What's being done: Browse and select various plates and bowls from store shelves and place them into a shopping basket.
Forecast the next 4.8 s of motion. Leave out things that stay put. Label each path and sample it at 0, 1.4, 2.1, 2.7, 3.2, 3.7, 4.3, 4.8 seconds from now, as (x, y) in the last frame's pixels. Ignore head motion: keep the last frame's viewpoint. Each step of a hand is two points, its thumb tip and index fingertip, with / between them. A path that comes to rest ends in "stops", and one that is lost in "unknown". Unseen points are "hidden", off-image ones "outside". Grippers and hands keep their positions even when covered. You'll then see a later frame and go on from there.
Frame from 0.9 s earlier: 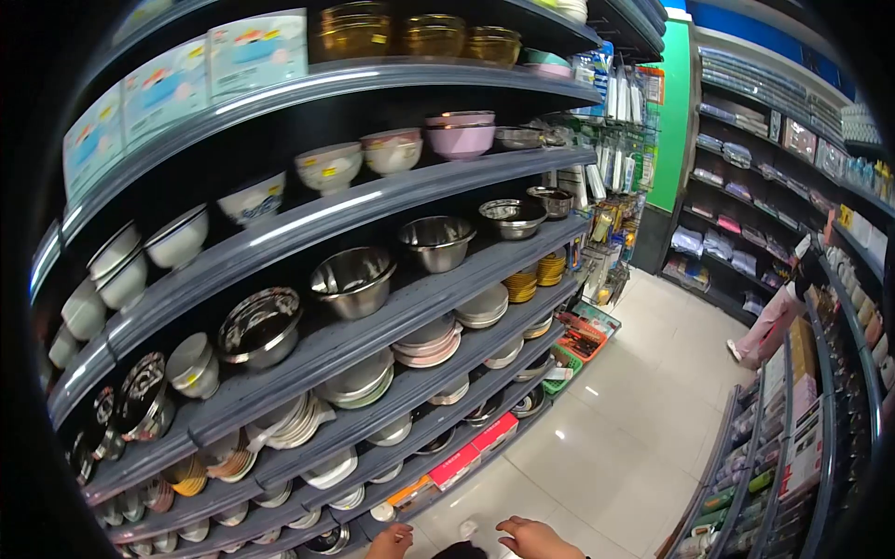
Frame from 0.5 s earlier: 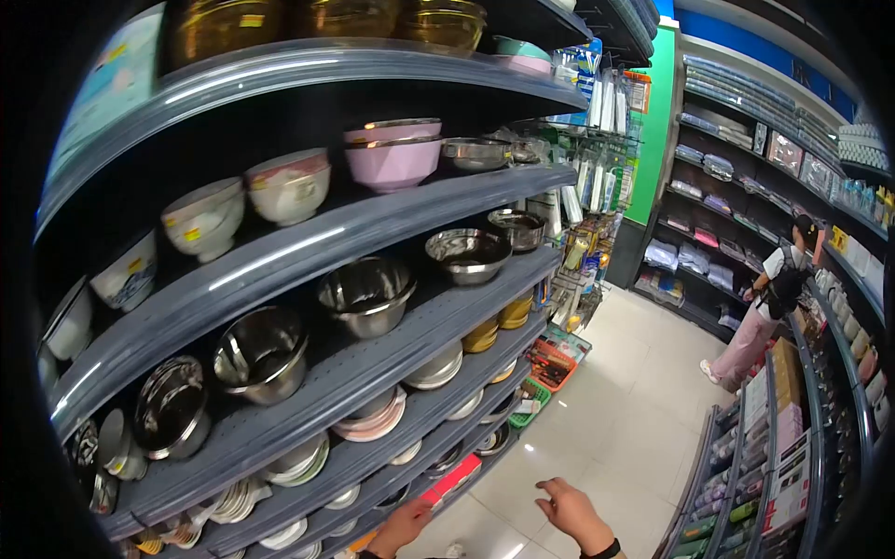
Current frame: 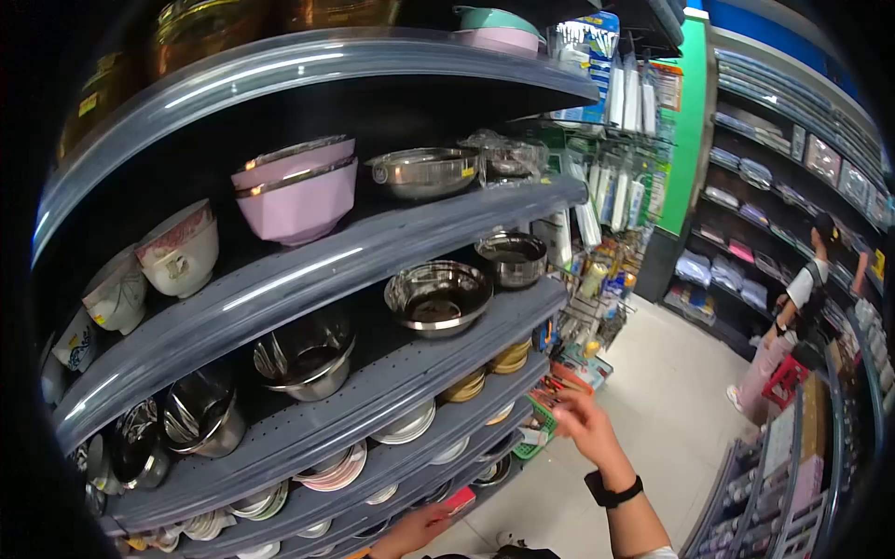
small stainless steel bowl: (512, 256) (519, 255) (530, 245) (501, 459) outside hidden hidden hidden
left hand: (448, 523)/(451, 510) (473, 504)/(470, 498) (475, 507)/(473, 500) (446, 492)/(471, 485) outside unknown
right hand: (555, 412)/(558, 393) (548, 272)/(552, 266) (565, 254)/(566, 251) (552, 453)/(549, 443) outside unknown

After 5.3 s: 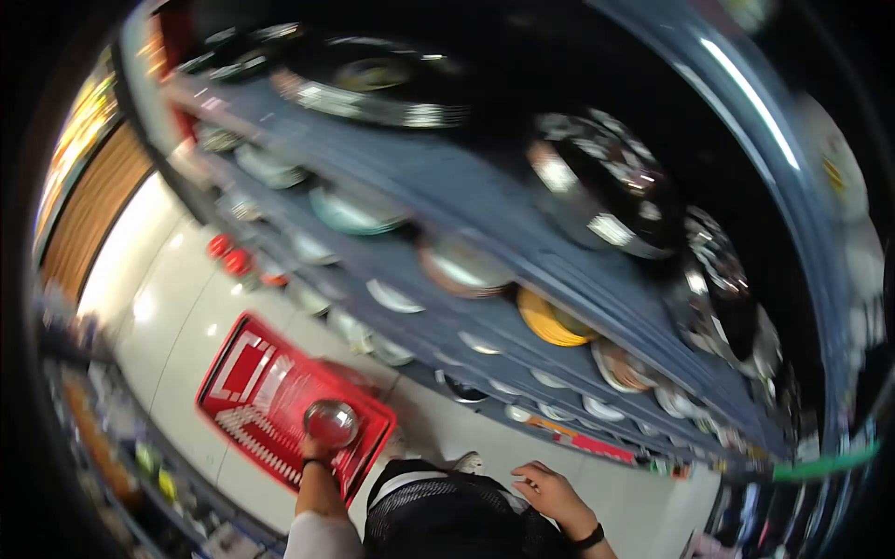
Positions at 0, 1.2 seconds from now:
left hand: (336, 440)/(323, 424) (562, 435)/(556, 422)
right hand: (517, 479)/(517, 468) outside

